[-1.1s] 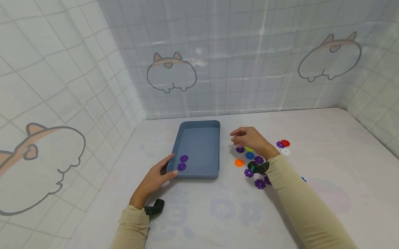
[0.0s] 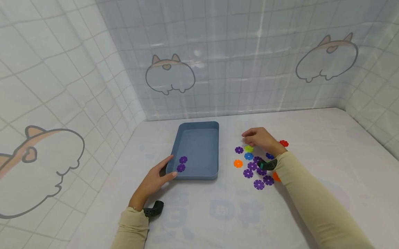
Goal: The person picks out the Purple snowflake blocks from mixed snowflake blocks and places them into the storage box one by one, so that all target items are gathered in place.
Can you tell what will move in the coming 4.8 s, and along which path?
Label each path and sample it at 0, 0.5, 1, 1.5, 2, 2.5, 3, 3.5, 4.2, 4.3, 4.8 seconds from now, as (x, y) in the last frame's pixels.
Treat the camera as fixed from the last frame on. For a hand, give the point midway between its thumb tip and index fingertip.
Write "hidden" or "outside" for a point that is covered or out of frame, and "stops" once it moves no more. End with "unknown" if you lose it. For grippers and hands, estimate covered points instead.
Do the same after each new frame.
purple snowflake block: (239, 150) (239, 150) (238, 150) (239, 150) (239, 149) (239, 149) (239, 148) (239, 146) (239, 145) stops
right hand: (239, 138) (235, 144) (233, 148) (233, 150) (234, 149) (234, 146) (234, 145) (234, 143) (235, 141) stops

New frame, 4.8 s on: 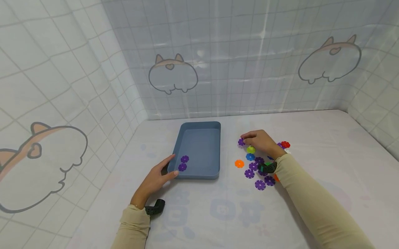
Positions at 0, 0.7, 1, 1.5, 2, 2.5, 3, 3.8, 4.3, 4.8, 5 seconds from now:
purple snowflake block: (242, 142) (242, 141) (243, 140) (242, 139) (239, 139) (237, 138) (231, 138) (219, 139) (213, 138) (207, 139) (205, 140)
right hand: (238, 140) (239, 139) (239, 138) (239, 136) (236, 137) (233, 137) (227, 137) (215, 137) (209, 137) (203, 138) (200, 139)

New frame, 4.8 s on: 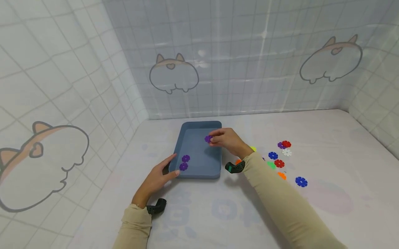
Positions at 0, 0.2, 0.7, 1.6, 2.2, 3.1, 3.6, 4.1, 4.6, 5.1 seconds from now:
purple snowflake block: (208, 139) (206, 140) (201, 141) (195, 144) (192, 148) (192, 150) (191, 151) stops
right hand: (204, 138) (201, 139) (196, 140) (191, 143) (188, 147) (186, 149) stops

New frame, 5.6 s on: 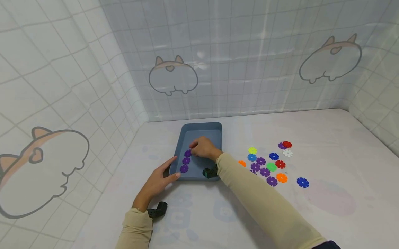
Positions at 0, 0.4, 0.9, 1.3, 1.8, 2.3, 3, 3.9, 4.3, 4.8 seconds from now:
right hand: (185, 151) (184, 151) (188, 144) (208, 140) (231, 140) (250, 149) (255, 156) (255, 160) stops

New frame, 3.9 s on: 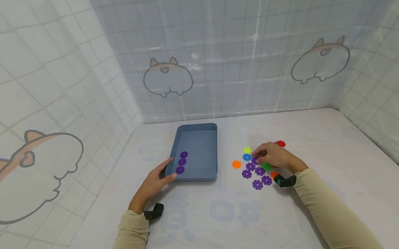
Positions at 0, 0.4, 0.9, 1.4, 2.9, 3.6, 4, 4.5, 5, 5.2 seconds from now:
purple snowflake block: (256, 160) (256, 161) (255, 161) (256, 160) (256, 152) (257, 149) (255, 148) (252, 148) (249, 146) (244, 145)
right hand: (250, 160) (250, 162) (250, 162) (251, 161) (251, 150) (252, 148) (250, 146) (248, 147) (244, 146) (240, 145)

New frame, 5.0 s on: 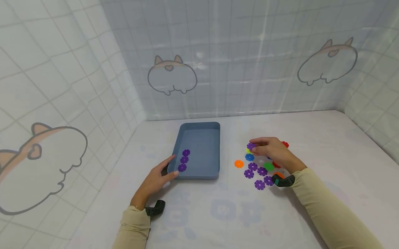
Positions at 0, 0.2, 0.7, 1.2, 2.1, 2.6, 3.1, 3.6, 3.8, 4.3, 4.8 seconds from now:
purple snowflake block: (251, 146) (247, 146) (235, 144) (225, 142) (210, 140) (202, 141) (197, 141) (194, 143) (193, 144) (192, 145) (190, 146)
right hand: (247, 146) (242, 145) (229, 144) (219, 142) (204, 139) (196, 141) (191, 141) (188, 143) (188, 143) (186, 144) (184, 145)

